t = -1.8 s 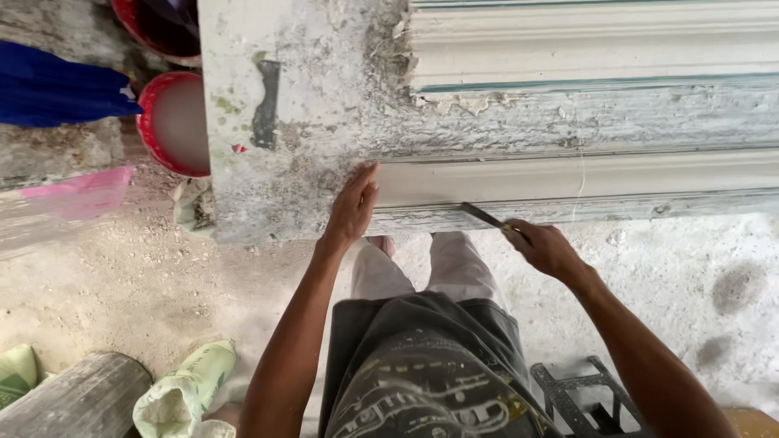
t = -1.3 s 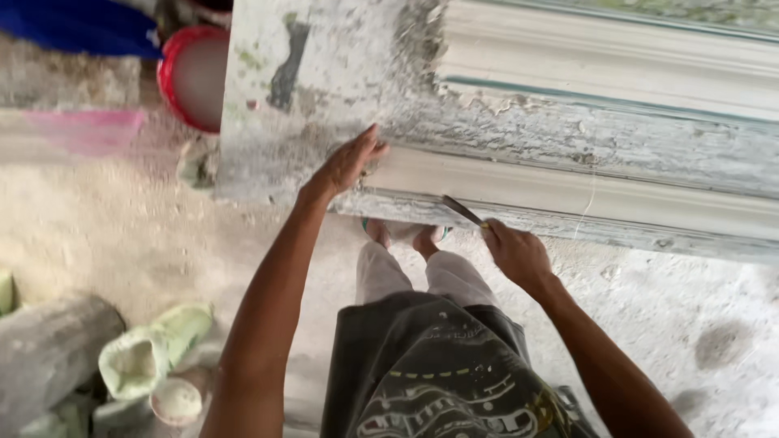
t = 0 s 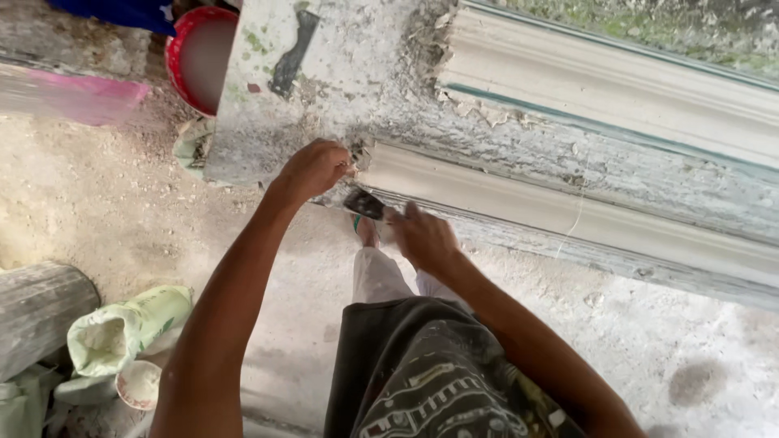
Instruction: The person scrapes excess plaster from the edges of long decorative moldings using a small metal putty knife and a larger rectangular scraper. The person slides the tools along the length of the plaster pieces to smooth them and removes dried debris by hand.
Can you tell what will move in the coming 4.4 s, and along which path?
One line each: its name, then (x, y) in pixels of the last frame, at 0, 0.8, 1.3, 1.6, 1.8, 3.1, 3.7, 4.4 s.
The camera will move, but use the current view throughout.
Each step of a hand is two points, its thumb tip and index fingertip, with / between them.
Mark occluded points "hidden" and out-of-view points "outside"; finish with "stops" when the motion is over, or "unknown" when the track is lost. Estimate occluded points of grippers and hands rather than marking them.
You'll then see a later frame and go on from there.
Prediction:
small metal putty knife with black and yellow handle: (381, 212) (430, 235) (378, 227) (391, 223) (370, 218) (375, 194) (369, 196) (365, 197)
left hand: (347, 166)/(344, 166) (305, 152)/(303, 140) (279, 219)/(251, 177) (343, 188)/(352, 172) (351, 184)/(346, 176) (393, 181)/(378, 175) (393, 180)/(376, 175) (398, 185)/(388, 177)
right hand: (397, 229)/(388, 215) (444, 254)/(434, 238) (394, 255)/(382, 227) (389, 238)/(394, 230) (356, 221)/(360, 224) (359, 201)/(364, 206) (355, 202)/(367, 203) (352, 202)/(360, 209)

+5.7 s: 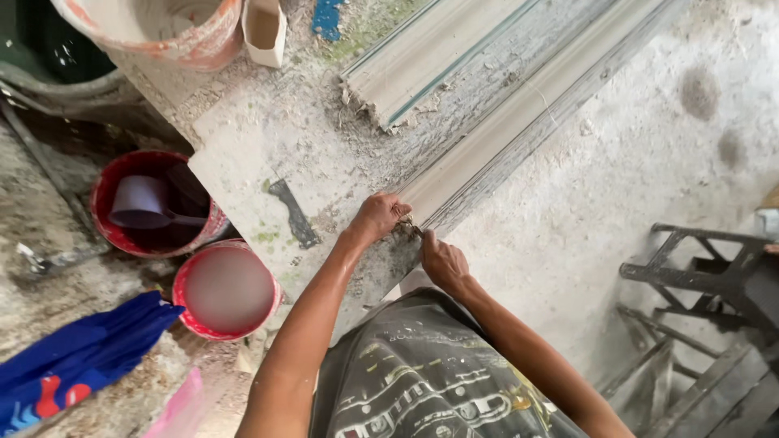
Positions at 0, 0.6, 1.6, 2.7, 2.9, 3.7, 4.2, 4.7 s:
small metal putty knife with black and yellow handle: (424, 236) (414, 231) (410, 227) (415, 224) (412, 222) (402, 220) stops
left hand: (414, 209)/(397, 215) (420, 209)/(403, 210) (424, 204)/(410, 203) (393, 219)/(389, 223) (391, 218)/(390, 224) (393, 220)/(393, 219) stops
right hand: (422, 251)/(425, 243) (409, 248)/(414, 243) (403, 242)/(408, 237) (410, 230)/(413, 226) (409, 236)/(415, 233) (405, 236)/(406, 227) stops

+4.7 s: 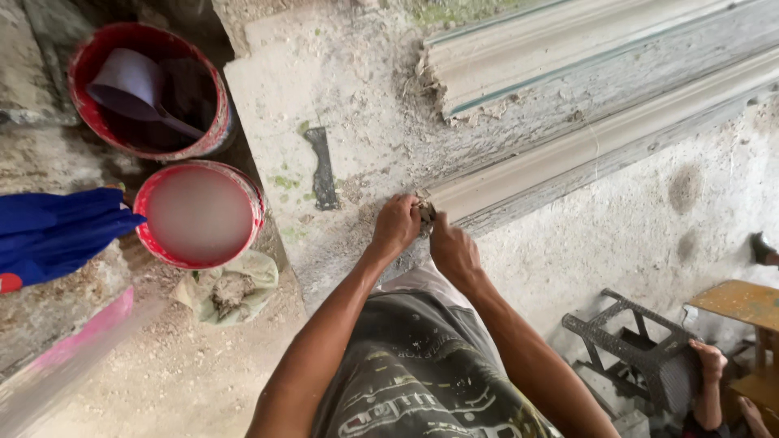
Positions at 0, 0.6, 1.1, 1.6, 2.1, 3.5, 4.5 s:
small metal putty knife with black and yellow handle: (433, 220) (462, 239) (457, 241) (456, 242) (455, 252) (447, 261) (452, 258)
left hand: (416, 210)/(417, 207) (422, 212)/(425, 196) (411, 212)/(410, 217) (411, 209)/(407, 208) (406, 218)/(401, 218) (386, 231)/(380, 231) (415, 224)/(408, 226)
right hand: (430, 233)/(433, 228) (455, 230)/(457, 236) (450, 239)/(452, 245) (450, 239)/(451, 245) (450, 260)/(450, 254) (442, 273)/(440, 256) (449, 268)/(447, 254)

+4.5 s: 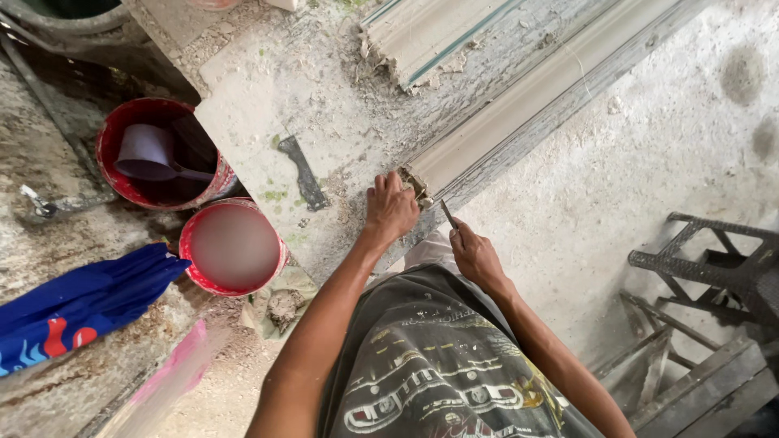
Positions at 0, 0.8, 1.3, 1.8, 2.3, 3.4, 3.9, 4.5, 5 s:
small metal putty knife with black and yellow handle: (453, 223) (433, 218) (436, 213) (438, 236) (427, 242) (374, 219) (371, 222) (424, 235) (460, 234)
dark flat metal scraper with contoured edge: (304, 174) (304, 174) (304, 174) (304, 174) (304, 174) hidden (302, 168) (284, 132) (266, 118)
left hand: (410, 201)/(406, 204) (430, 166)/(421, 176) (458, 172)/(442, 168) (462, 168)/(446, 165) (463, 170)/(451, 167) (311, 157)/(306, 148) (320, 197)/(299, 203) (292, 168)/(293, 171) (379, 140)/(365, 107)
right hand: (450, 233)/(448, 221) (435, 238)/(431, 220) (432, 229)/(435, 225) (440, 248)/(439, 225) (427, 257)/(426, 231) (373, 232)/(364, 207) (369, 238)/(367, 215) (420, 251)/(420, 227) (456, 246)/(459, 221)

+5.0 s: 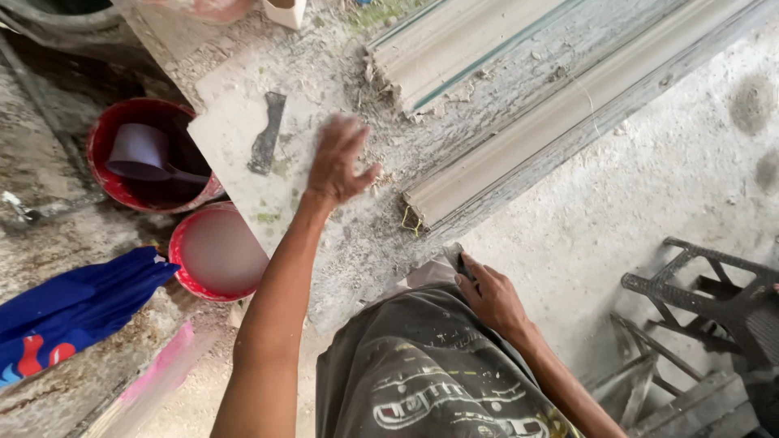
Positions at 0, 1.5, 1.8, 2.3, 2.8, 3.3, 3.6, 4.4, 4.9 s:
small metal putty knife with black and yellow handle: (461, 266) (454, 282) (464, 249) (414, 270) (446, 251) (445, 236) (547, 166) (462, 224) (696, 55)
left hand: (384, 164)/(372, 128) (256, 371)/(251, 373) (325, 277)/(300, 250) (401, 215)/(395, 209) (391, 218)/(387, 212) (393, 221)/(388, 216) (397, 226)/(392, 218) (440, 169)/(424, 142) (560, 107)/(561, 84)
right hand: (456, 280)/(461, 252) (448, 287)/(451, 266) (472, 226)/(465, 222) (411, 255)/(400, 275) (455, 231)/(444, 227) (454, 211)/(456, 204) (567, 138)/(548, 149) (469, 203)/(476, 199) (737, 19)/(717, 30)

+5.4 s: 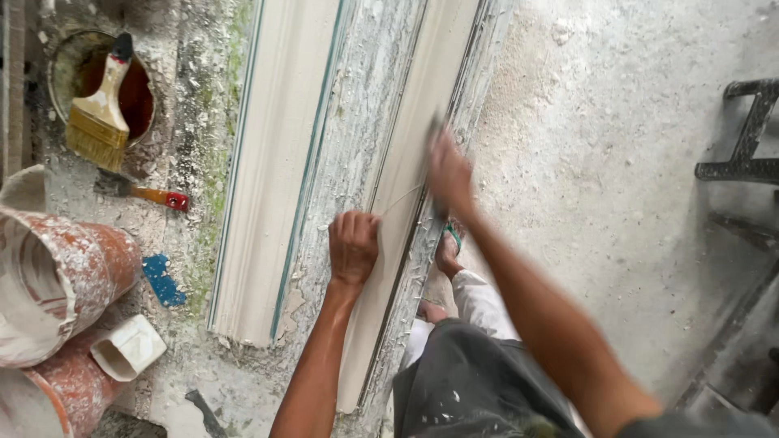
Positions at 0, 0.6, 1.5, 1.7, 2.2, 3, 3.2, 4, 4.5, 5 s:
small metal putty knife with black and yellow handle: (437, 158) (389, 346) (442, 149) outside outside outside outside outside outside outside
left hand: (378, 221)/(370, 223) (291, 429)/(275, 436) (410, 60)/(398, 43) (420, 63)/(402, 42) (425, 47)/(405, 26) outside outside outside outside outside
right hand: (438, 140)/(442, 122) (377, 334)/(390, 310) (439, 131)/(448, 113) outside outside outside outside outside outside outside

